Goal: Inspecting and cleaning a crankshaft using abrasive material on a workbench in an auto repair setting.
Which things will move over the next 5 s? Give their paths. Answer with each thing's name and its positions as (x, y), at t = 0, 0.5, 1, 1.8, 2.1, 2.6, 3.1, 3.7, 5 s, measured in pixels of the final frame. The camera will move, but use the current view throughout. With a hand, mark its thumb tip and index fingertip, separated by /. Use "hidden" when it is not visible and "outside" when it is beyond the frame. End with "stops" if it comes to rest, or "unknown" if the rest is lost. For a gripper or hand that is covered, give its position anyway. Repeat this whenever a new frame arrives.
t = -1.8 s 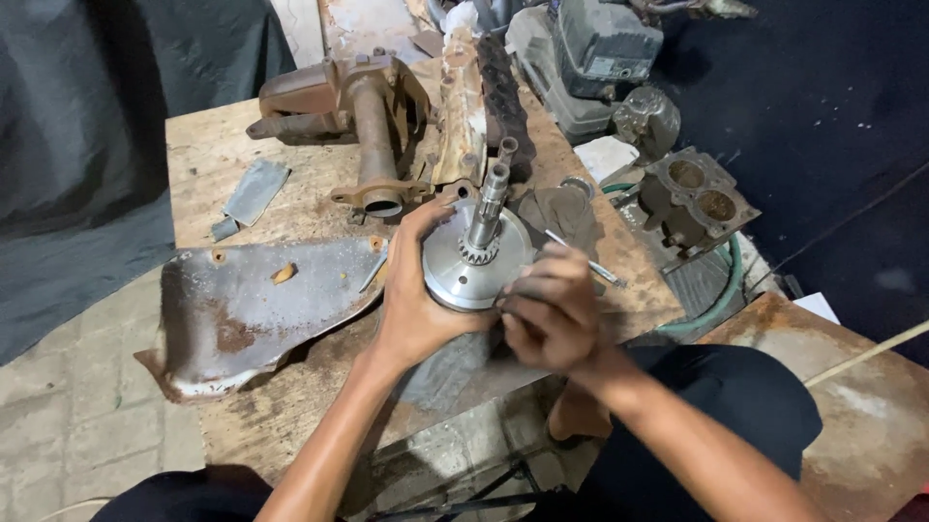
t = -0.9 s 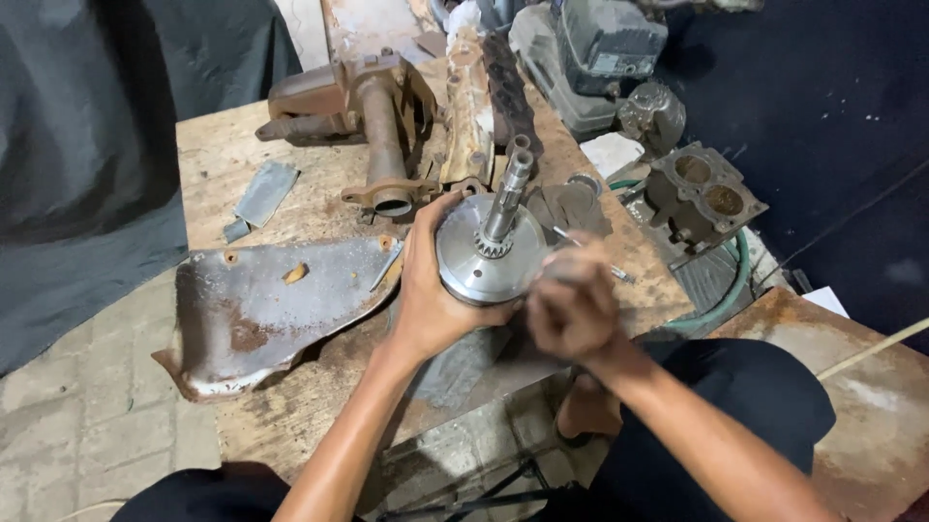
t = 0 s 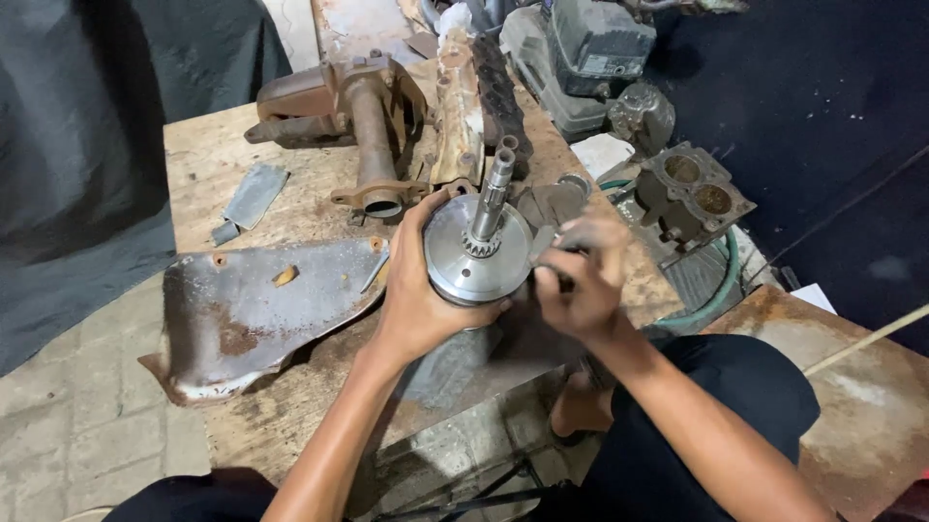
small folded gray sandpaper piece: (544, 242) (552, 265) (555, 244) (560, 201) (548, 218) (528, 259) stops
left hand: (509, 307)/(443, 191) (506, 308)/(442, 193) (502, 306)/(440, 189) (473, 319)/(455, 182) (478, 317)/(432, 180) (506, 303)/(424, 202) (513, 314)/(426, 213) (515, 307)/(429, 207) (516, 304)/(428, 201)
right hand: (543, 270)/(542, 259) (515, 296)/(523, 286) (566, 234)/(555, 241) (579, 191)/(570, 188) (562, 215)/(558, 209) (528, 280)/(519, 269) (524, 280)/(523, 274) (536, 278)/(533, 270) (533, 267)/(528, 260)

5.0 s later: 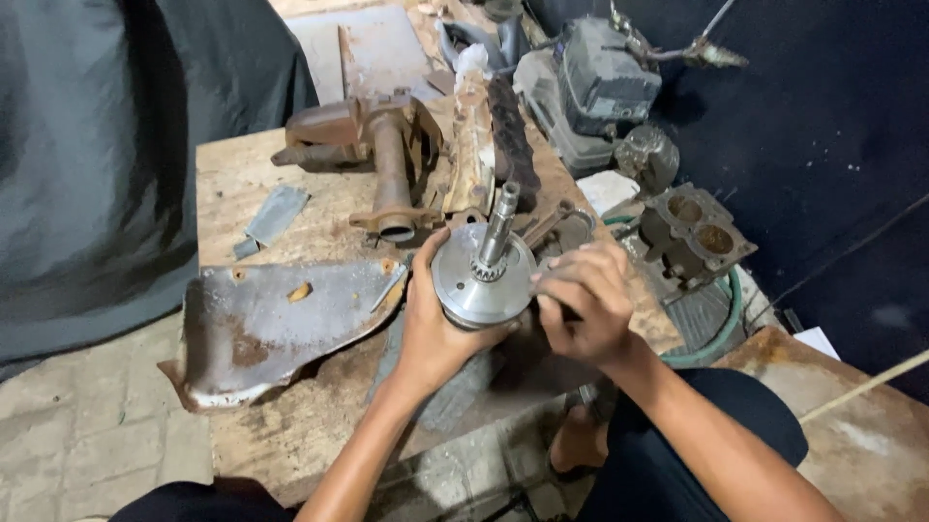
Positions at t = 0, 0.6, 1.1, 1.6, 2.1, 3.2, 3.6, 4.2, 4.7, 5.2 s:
small folded gray sandpaper piece: (536, 286) (517, 305) (514, 306) (527, 289) (517, 300) (507, 315) (513, 305) (496, 323) (525, 292) (512, 310)
right hand: (538, 295)/(534, 289) (518, 322)/(510, 314) (517, 320)/(509, 314) (522, 306)/(521, 298) (514, 317)/(512, 308) (503, 333)/(498, 327) (498, 331)/(504, 326) (489, 347)/(492, 341) (516, 307)/(522, 302) (494, 340)/(514, 331)

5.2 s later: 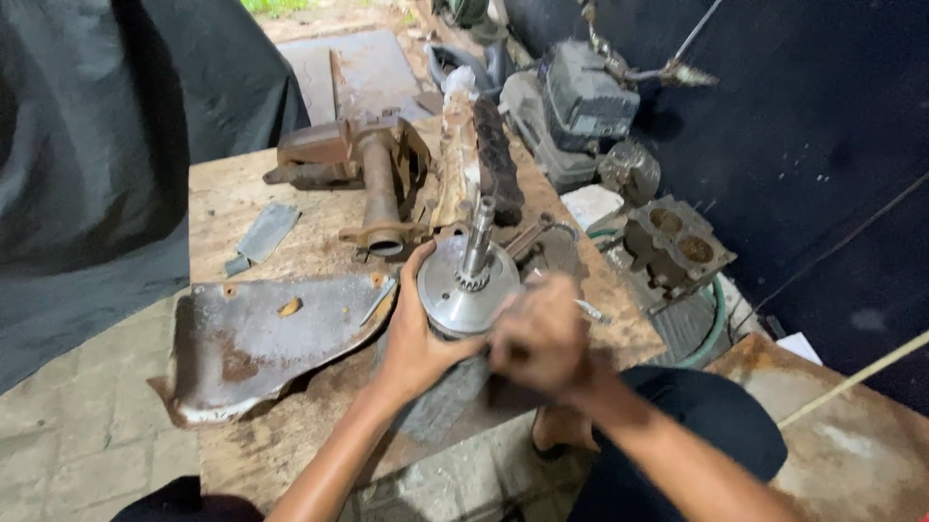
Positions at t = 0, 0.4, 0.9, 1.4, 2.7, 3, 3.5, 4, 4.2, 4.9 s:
small folded gray sandpaper piece: (499, 318) (487, 334) (500, 325) hidden (512, 307) (517, 305) (494, 331) (522, 299) (492, 326) (487, 332)
right hand: (482, 348)/(502, 340) (482, 348)/(481, 344) (498, 333)/(502, 331) (507, 318)/(517, 321) (511, 311)/(513, 312) (512, 310)/(515, 309) (487, 347)/(493, 345) (517, 304)/(520, 304) (484, 350)/(486, 343) (476, 352)/(482, 349)

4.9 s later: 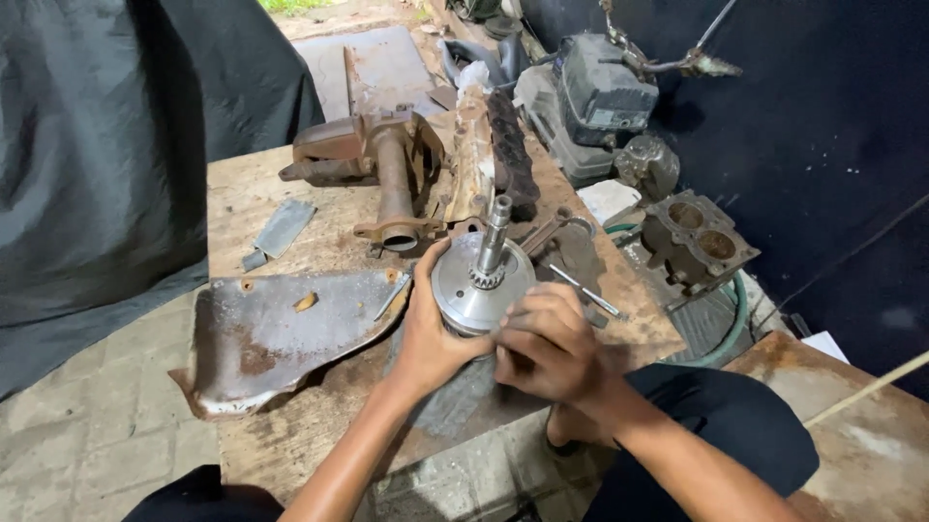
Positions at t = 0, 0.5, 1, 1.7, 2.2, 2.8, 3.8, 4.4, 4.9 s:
small folded gray sandpaper piece: (501, 328) hidden hidden hidden hidden (504, 325) (532, 291) stops
right hand: (490, 348)/(495, 345) (514, 315)/(521, 312) (510, 325)/(519, 320) (511, 322)/(519, 322) (514, 318)/(523, 316) (503, 339)/(501, 334) (529, 305)/(531, 304) (505, 333)/(512, 336) (520, 309)/(523, 307)

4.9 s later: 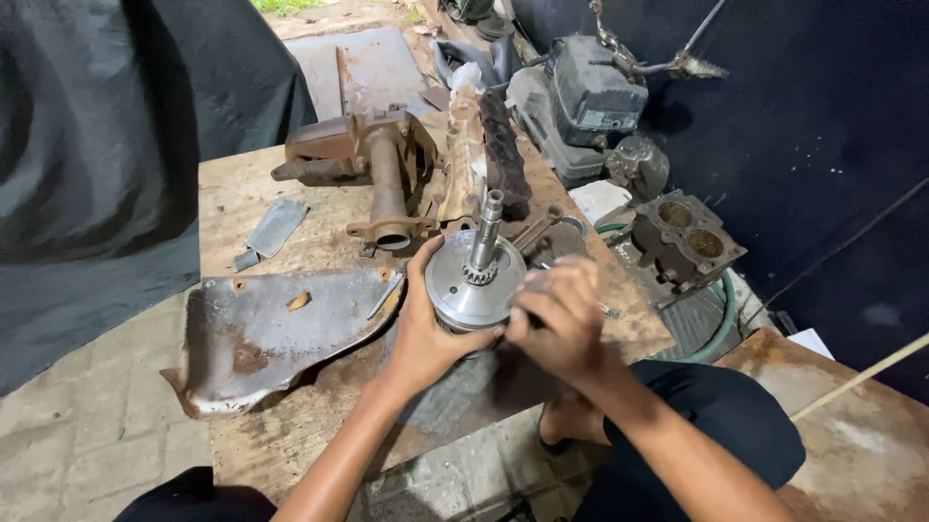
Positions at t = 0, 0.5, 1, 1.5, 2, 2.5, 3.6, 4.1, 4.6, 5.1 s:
small folded gray sandpaper piece: (517, 293) (494, 322) (523, 295) (523, 295) (523, 294) (523, 293) (527, 286) (508, 309) (526, 289) (502, 325)
right hand: (512, 307)/(515, 305) (492, 340)/(491, 336) (519, 309)/(517, 305) (501, 335)/(505, 339) (495, 338)/(497, 331) (525, 303)/(519, 296) (522, 297)/(521, 294) (502, 327)/(499, 322) (523, 296)/(527, 291) (500, 343)/(500, 335)

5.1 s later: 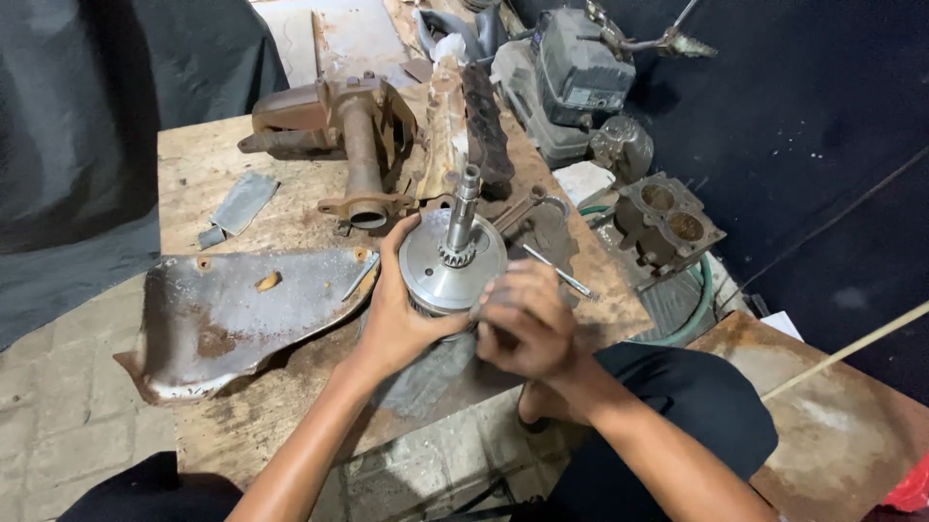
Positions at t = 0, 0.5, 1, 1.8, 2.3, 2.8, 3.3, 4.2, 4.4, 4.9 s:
small folded gray sandpaper piece: (480, 307) (508, 271) (487, 302) (524, 276) (499, 273) (504, 269) (511, 279) (490, 301) (499, 290) (506, 279)
right hand: (478, 326)/(478, 318) (501, 290)/(502, 283) (487, 312)/(485, 309) (531, 272)/(526, 276) (498, 282)/(499, 270) (506, 267)/(504, 271) (517, 283)/(510, 286) (496, 307)/(489, 306) (504, 293)/(504, 296) (508, 283)/(512, 278)

